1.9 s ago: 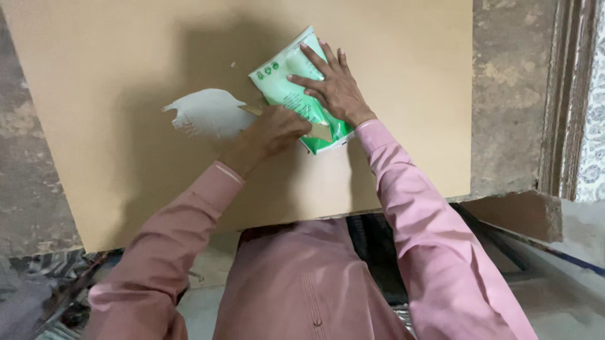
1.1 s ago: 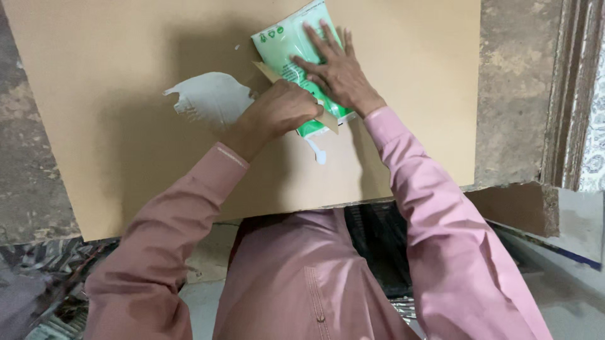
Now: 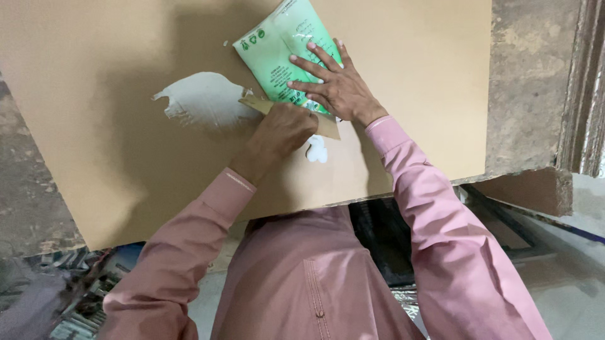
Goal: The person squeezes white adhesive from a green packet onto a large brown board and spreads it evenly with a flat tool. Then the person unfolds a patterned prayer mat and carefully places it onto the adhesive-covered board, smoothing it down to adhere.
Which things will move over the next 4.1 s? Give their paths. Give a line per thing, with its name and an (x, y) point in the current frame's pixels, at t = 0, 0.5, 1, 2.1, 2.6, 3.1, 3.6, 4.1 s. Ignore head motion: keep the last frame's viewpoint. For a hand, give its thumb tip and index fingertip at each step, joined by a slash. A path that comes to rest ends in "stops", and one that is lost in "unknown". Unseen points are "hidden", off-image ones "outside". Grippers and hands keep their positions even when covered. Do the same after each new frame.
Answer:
green glue packet: (291, 59) (287, 51) (282, 35) (278, 34) (274, 25) (280, 31) (284, 40) (286, 26)
flat cardboard spreader: (291, 115) (285, 115) (279, 65) (280, 72) (281, 60) (287, 78) (284, 88) (272, 109)
left hand: (305, 123)/(301, 127) (301, 123)/(298, 124) (294, 75)/(289, 80) (297, 87)/(291, 90) (294, 67)/(292, 72) (303, 83)/(297, 90) (301, 94)/(296, 100) (281, 123)/(284, 107)
right hand: (305, 100)/(288, 86) (304, 88)/(285, 74) (303, 59)/(284, 45) (300, 51)/(281, 38) (298, 38)/(278, 27) (299, 41)/(281, 27) (298, 39)/(280, 25) (302, 11)/(297, 5)

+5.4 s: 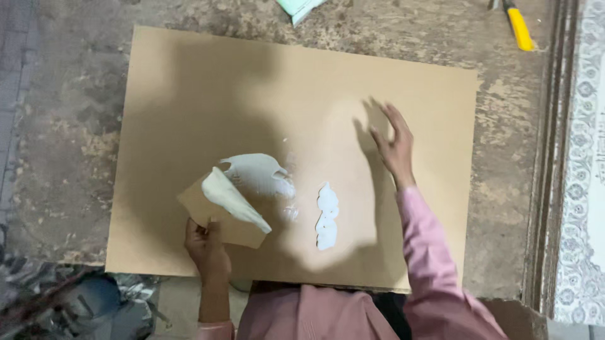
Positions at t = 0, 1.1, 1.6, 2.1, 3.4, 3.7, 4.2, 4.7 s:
flat cardboard spreader: (224, 210) (335, 244) (215, 161) (176, 176) (269, 222) (324, 218) (382, 233) (340, 231)
left hand: (213, 216)/(210, 210) (333, 238)/(323, 238) (209, 152)/(208, 155) (184, 182)/(183, 172) (259, 239)/(257, 226) (328, 237)/(324, 228) (408, 238)/(414, 222) (325, 244)/(332, 230)
right hand: (373, 132)/(384, 110) (373, 295)/(397, 301) (380, 293)/(400, 299) (364, 286)/(380, 285) (360, 286)/(375, 285) (357, 287)/(371, 286) (377, 294)/(372, 288) (416, 299)/(426, 292)

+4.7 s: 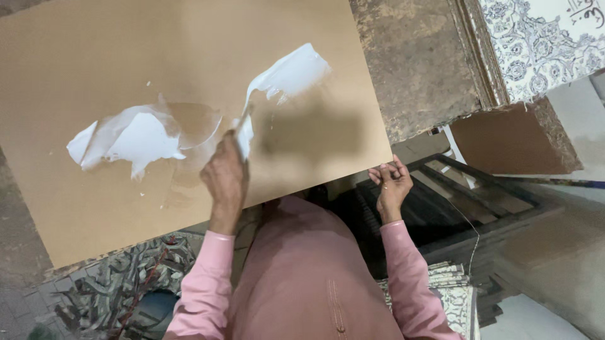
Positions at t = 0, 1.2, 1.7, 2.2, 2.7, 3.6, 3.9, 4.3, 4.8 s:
flat cardboard spreader: (242, 130) (308, 82) (345, 157) (348, 175) (328, 174) (272, 111) (272, 191) (311, 152) (353, 172)
left hand: (235, 150)/(232, 134) (293, 106)/(297, 88) (342, 160)/(356, 153) (335, 182)/(348, 172) (315, 183)/(325, 174) (260, 112)/(268, 110) (260, 186)/(276, 182) (315, 142)/(333, 133) (330, 176)/(339, 171)
right hand: (382, 166)/(393, 155) (395, 173)/(367, 160) (375, 183)/(343, 169) (371, 187)/(341, 170) (364, 185)/(339, 168) (362, 207)/(328, 180) (361, 202)/(327, 177) (358, 210)/(326, 183) (348, 207)/(323, 184)

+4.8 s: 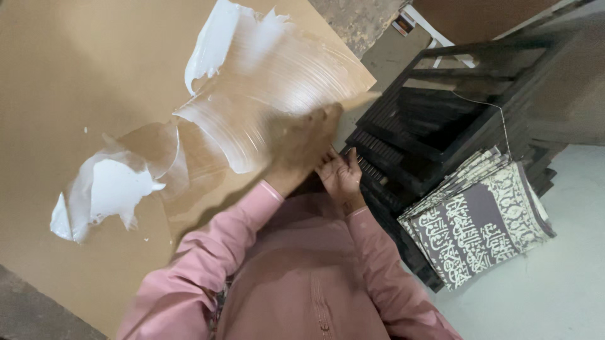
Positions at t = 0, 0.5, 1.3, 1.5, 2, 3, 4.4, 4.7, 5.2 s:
flat cardboard spreader: (338, 107) (361, 119) (227, 50) (324, 161) (302, 177) (288, 147) (189, 149) (233, 211) (234, 235)
left hand: (318, 123)/(324, 113) (350, 116)/(353, 103) (227, 77)/(230, 55) (304, 161)/(312, 152) (278, 178)/(288, 167) (270, 172)/(287, 147) (179, 163)/(184, 146) (208, 224)/(228, 213) (208, 252)/(220, 240)
right hand: (353, 146)/(316, 137) (339, 158)/(314, 147) (306, 175)/(281, 165) (305, 173)/(287, 163) (246, 192)/(249, 183) (262, 187)/(265, 177) (232, 239)/(232, 228) (237, 235)/(237, 224) (235, 263)/(236, 234)

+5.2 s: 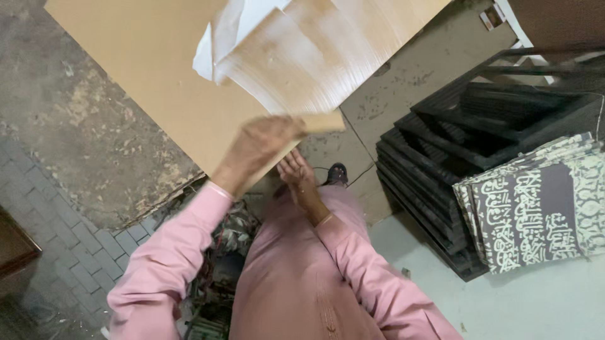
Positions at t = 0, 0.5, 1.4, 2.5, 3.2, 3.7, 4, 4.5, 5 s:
flat cardboard spreader: (307, 125) (302, 153) (252, 173) (106, 54) (103, 124) (231, 173) (278, 165) (358, 68) (383, 85)
large brown board: (241, 38) (241, 38) (241, 38) (250, 19) (202, 19) (193, 40) (200, 22) (211, 34) (211, 34)
left hand: (274, 136)/(293, 123) (276, 163)/(292, 151) (235, 175)/(246, 171) (88, 47)/(99, 31) (76, 138)/(89, 135) (226, 189)/(226, 182) (268, 172)/(267, 162) (357, 93)/(363, 66) (360, 114)/(383, 88)
right hand: (284, 172)/(288, 149) (277, 196)/(278, 169) (280, 213)/(267, 197) (261, 202)/(283, 175) (293, 228)/(318, 196) (380, 129)/(382, 105) (415, 40)/(418, 22) (455, 32)/(418, 35) (472, 28)/(419, 36)

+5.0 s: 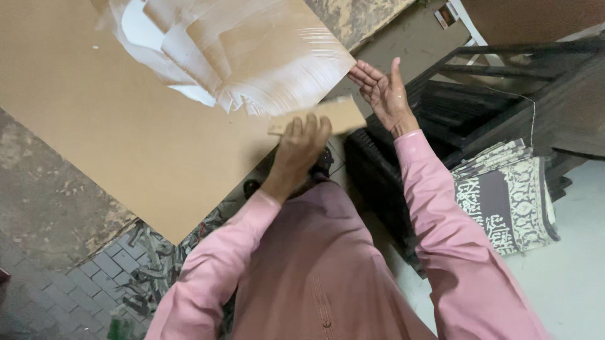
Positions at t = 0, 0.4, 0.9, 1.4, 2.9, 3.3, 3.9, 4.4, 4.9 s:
flat cardboard spreader: (320, 118) (269, 101) (271, 150) (252, 165) (188, 232) (94, 207) outside (64, 156) (222, 181)
large brown board: (151, 66) (151, 66) (151, 66) (151, 66) (151, 66) (151, 66) (172, 61) (125, 48) (142, 103)
left hand: (301, 146)/(320, 122) (263, 109)/(260, 96) (266, 155)/(272, 141) (243, 173)/(250, 161) (189, 235)/(190, 230) (76, 229)/(89, 221) outside/(13, 101) (71, 177)/(74, 163) (217, 199)/(223, 190)
right hand: (400, 58)/(356, 62) (385, 77)/(342, 79) (361, 103)/(323, 99) (338, 111)/(310, 111) (296, 170)/(268, 150) (267, 198)/(245, 185) (199, 255)/(239, 203) (307, 247)/(326, 197) (392, 89)/(391, 63)

